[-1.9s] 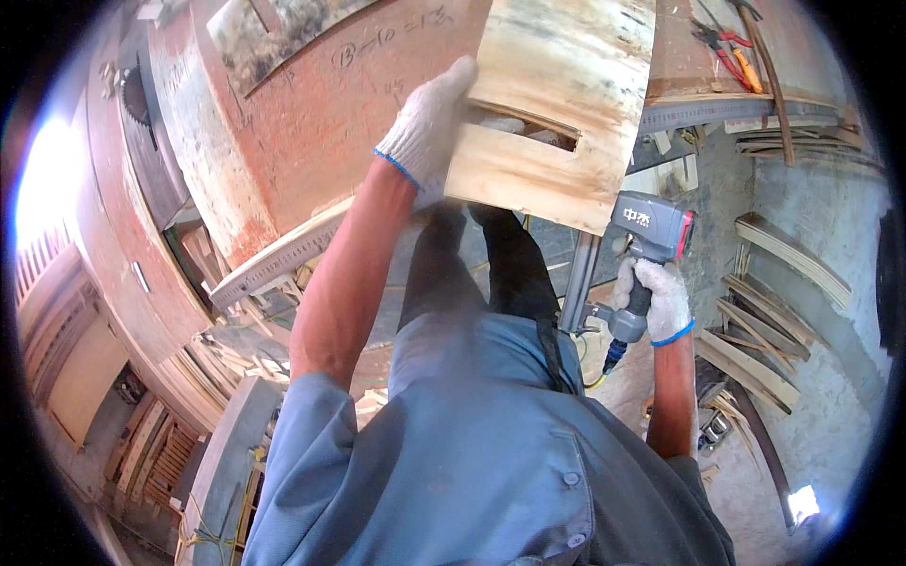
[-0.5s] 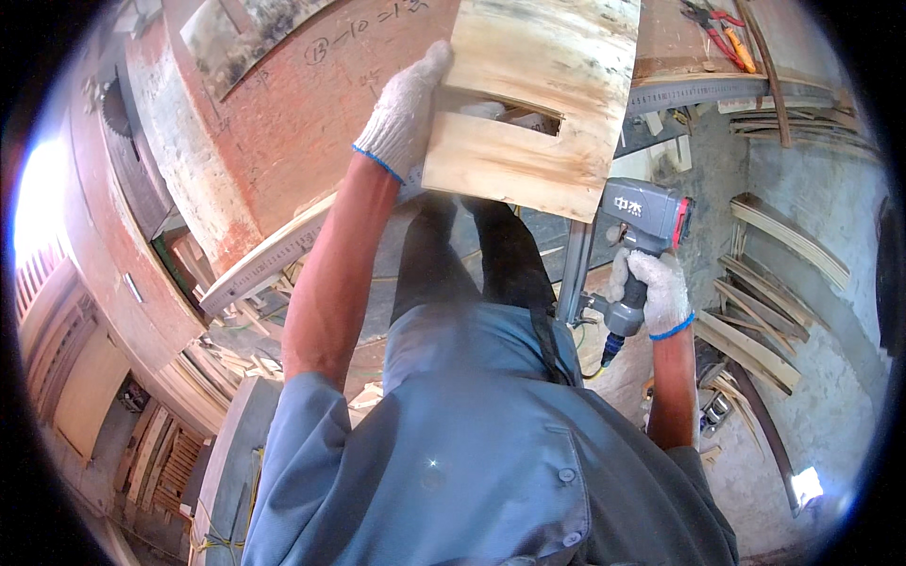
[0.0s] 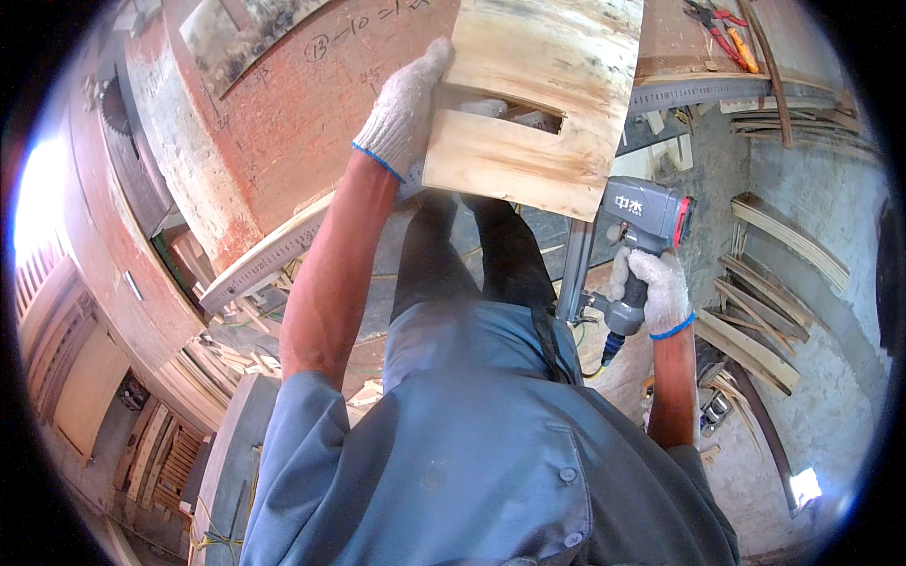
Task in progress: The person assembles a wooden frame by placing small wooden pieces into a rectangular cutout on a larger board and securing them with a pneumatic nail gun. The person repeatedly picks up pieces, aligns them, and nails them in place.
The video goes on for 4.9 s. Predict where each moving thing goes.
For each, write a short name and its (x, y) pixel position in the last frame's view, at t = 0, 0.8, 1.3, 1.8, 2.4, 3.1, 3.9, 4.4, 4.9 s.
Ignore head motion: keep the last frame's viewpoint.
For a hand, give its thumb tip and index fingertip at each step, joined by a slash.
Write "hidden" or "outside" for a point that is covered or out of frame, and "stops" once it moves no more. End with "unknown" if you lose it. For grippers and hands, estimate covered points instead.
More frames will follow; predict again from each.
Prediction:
gray pneumatic nail gun: (641, 215) (663, 217) (708, 185) (670, 140) (593, 192) (665, 126) (636, 130) (698, 161) (677, 149)
curved slotted plywood panel: (535, 92) (546, 83) (557, 76) (559, 75) (561, 70) (558, 76) (541, 62) (546, 70) (588, 78)
left hand: (447, 44)/(466, 56) (425, 36)/(476, 48) (457, 44)/(485, 55) (472, 58)/(488, 68) (472, 60)/(488, 70) (473, 58)/(489, 71) (471, 58)/(486, 67) (485, 66)/(473, 83) (540, 97)/(512, 110)
right hand: (632, 255)/(614, 238) (651, 259)/(642, 237) (689, 244)/(681, 209) (662, 216)/(662, 189) (640, 222)/(622, 156) (659, 188)/(660, 184) (626, 189)/(630, 181) (683, 222)/(670, 192) (670, 214)/(662, 203)

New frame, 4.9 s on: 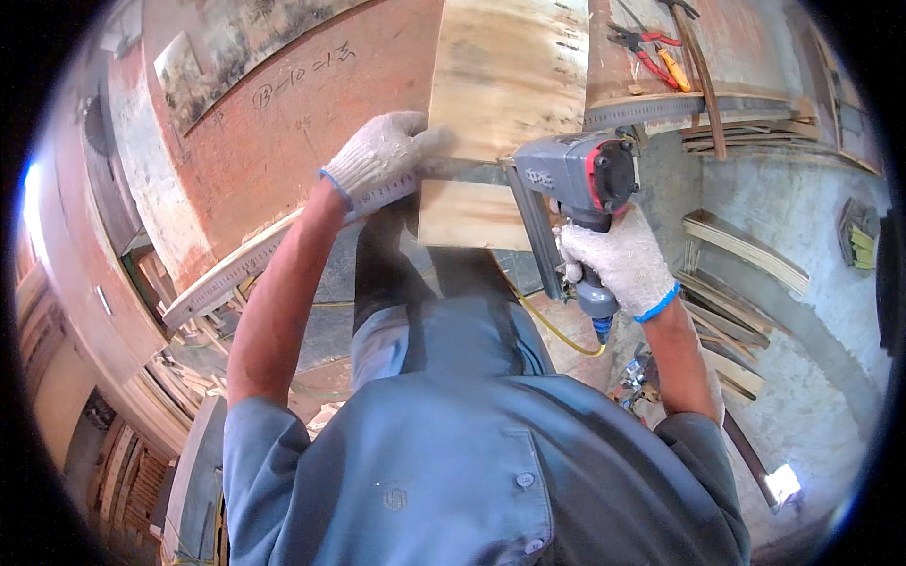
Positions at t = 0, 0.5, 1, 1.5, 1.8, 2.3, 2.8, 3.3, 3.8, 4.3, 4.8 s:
gray pneumatic nail gun: (573, 175) (567, 185) (553, 181) (531, 175) (569, 160) (596, 156) (609, 169) (602, 176) (612, 189) (600, 191) (610, 170)
curved slotted plywood panel: (504, 113) (504, 100) (501, 89) outside stops
short pale wooden strip: hidden hidden hidden hidden hidden (122, 26) (122, 26) hidden (129, 18) (147, 9) (341, 157)
short pale wooden strip: hidden hidden hidden hidden hidden (105, 45) (105, 45) hidden outside outside outside
left hand: (445, 139)/(427, 150) (454, 145)/(435, 158) (446, 152)/(434, 147) (382, 132)/(389, 154) (440, 162)/(434, 146) (321, 52)/(326, 56) (139, 38)/(132, 55) (136, 30)/(133, 33) (160, 1)/(144, 12) (123, 45)/(142, 37) (283, 126)/(306, 146)
right hand: (565, 237)/(561, 227) (552, 237)/(554, 227) (536, 238)/(548, 237) (521, 232)/(528, 225) (549, 221)/(553, 203) (579, 197)/(580, 194) (582, 205)/(584, 190) (581, 213)/(586, 212) (585, 227)/(602, 210) (568, 218)/(582, 205) (587, 215)/(590, 203)

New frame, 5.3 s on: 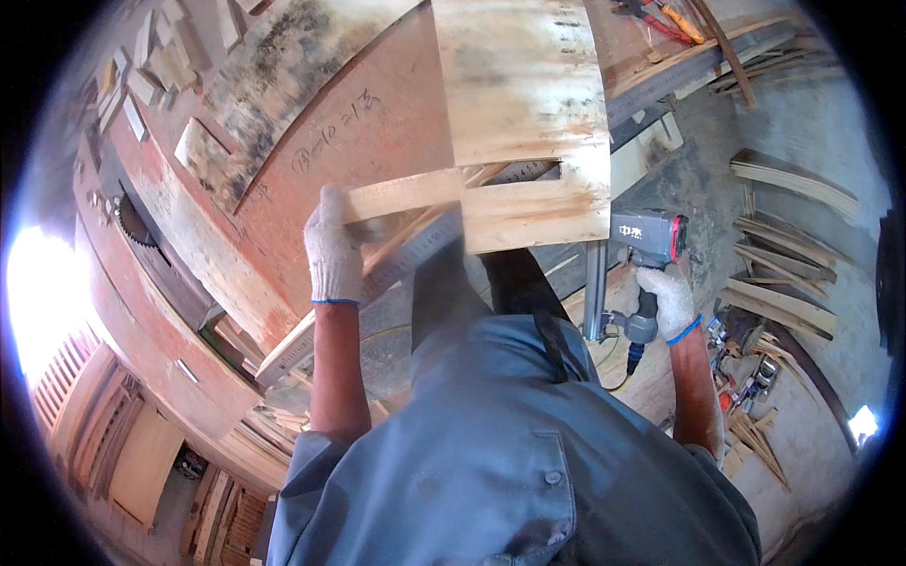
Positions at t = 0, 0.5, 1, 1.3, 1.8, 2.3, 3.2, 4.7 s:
gray pneumatic nail gun: (647, 233) (638, 236) (634, 246) (630, 248) (633, 250) (634, 253) (633, 257) (591, 265)
curved slotted plywood panel: (528, 106) (528, 106) (528, 106) (453, 115) (447, 117) (448, 116) (457, 119) (463, 120)
short pale wooden strip: (403, 194) (407, 201) (430, 181) hidden hidden hidden hidden hidden
left hand: (328, 186)/(362, 198) (370, 176)/(396, 193) (401, 191)/(422, 189) (398, 186)/(422, 178) (387, 186)/(418, 182) (388, 183)/(421, 185) (387, 184)/(419, 186) (417, 199)/(427, 196)
right hand: (639, 270)/(630, 258) (636, 282)/(618, 264) (629, 288)/(623, 280) (626, 297)/(618, 284) (622, 301)/(617, 290) (626, 303)/(621, 293) (625, 308)/(620, 302) (557, 330)/(568, 298)

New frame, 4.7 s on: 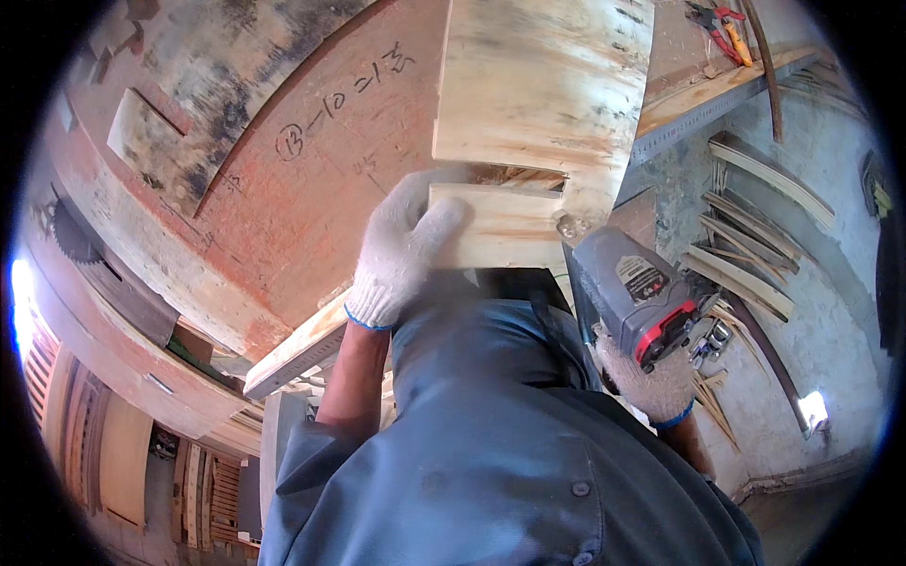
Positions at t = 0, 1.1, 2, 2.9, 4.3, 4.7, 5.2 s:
gray pneumatic nail gun: (633, 290) (644, 277) (603, 275) (688, 221) (687, 243) (687, 245) (677, 238)
curved slotted plywood panel: (541, 120) (588, 127) (601, 9) stops
short tan wooden strip: hidden hidden hidden hidden (177, 100) (164, 65) (86, 126)
left hand: (455, 201)/(455, 190) (526, 210)/(507, 186) (444, 173)/(450, 158) (453, 182)/(411, 123) (131, 135)/(117, 107) (152, 121)/(147, 90) (172, 2)/(151, 2)
right hand: (595, 351)/(606, 319) (615, 323)/(621, 307) (579, 325)/(590, 298) (669, 264)/(665, 246) (662, 267)/(667, 255) (660, 269)/(664, 263) (653, 269)/(658, 256)

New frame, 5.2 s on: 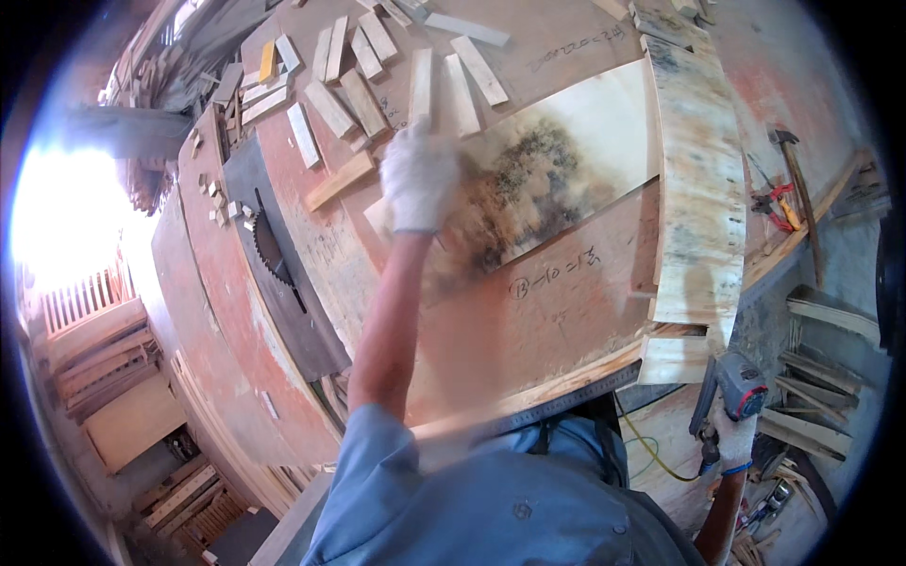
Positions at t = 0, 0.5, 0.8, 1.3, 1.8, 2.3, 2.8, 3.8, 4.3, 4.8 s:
gray pneumatic nail gun: (738, 383) (732, 387) (731, 376) (740, 402) (723, 396) (739, 385) stops
curved slotted plywood panel: (699, 226) (699, 226) (699, 226) (699, 226) (699, 226) (699, 226) (660, 289) (661, 292) (660, 292) (653, 300)
short pale wooden strip: (462, 95) (472, 104) (561, 266) (613, 399) (623, 375) (627, 371) (626, 375) (623, 364) (623, 362) (635, 368)
left hand: (446, 140)/(423, 123) (456, 132)/(458, 129) (536, 304)/(538, 294) (565, 407)/(583, 379) (589, 372)/(611, 353) (602, 366)/(617, 333) (610, 366)/(616, 325) (601, 356)/(606, 330) (597, 354)/(604, 329) (602, 360)/(606, 331)
right hand: (718, 409)/(723, 399) (711, 409)/(718, 397) (711, 405)/(714, 404) (718, 419)/(719, 410) (705, 421)/(700, 407) (720, 407)/(714, 395) (711, 408)/(705, 397) stops

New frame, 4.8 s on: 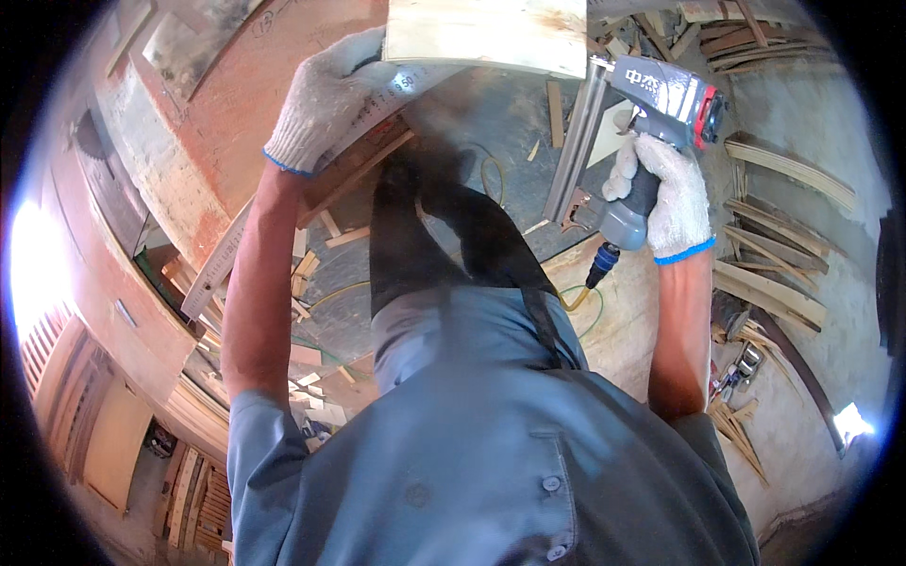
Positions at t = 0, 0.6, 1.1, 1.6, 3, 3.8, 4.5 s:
gray pneumatic nail gun: (662, 99) (673, 106) (665, 109) (635, 97) (628, 101) (621, 133) (618, 96)
left hand: (389, 69)/(391, 36) (385, 66)/(387, 33) (386, 67)/(390, 36) (392, 69)/(400, 34) (416, 64)/(404, 55) (405, 47)/(402, 52) (412, 58)/(414, 59)
right hand: (637, 138)/(622, 125) (646, 152)/(634, 133) (634, 162)/(620, 134) (604, 152)/(597, 131) (597, 163)/(591, 137) (583, 182)/(581, 156) (580, 158)/(581, 137)

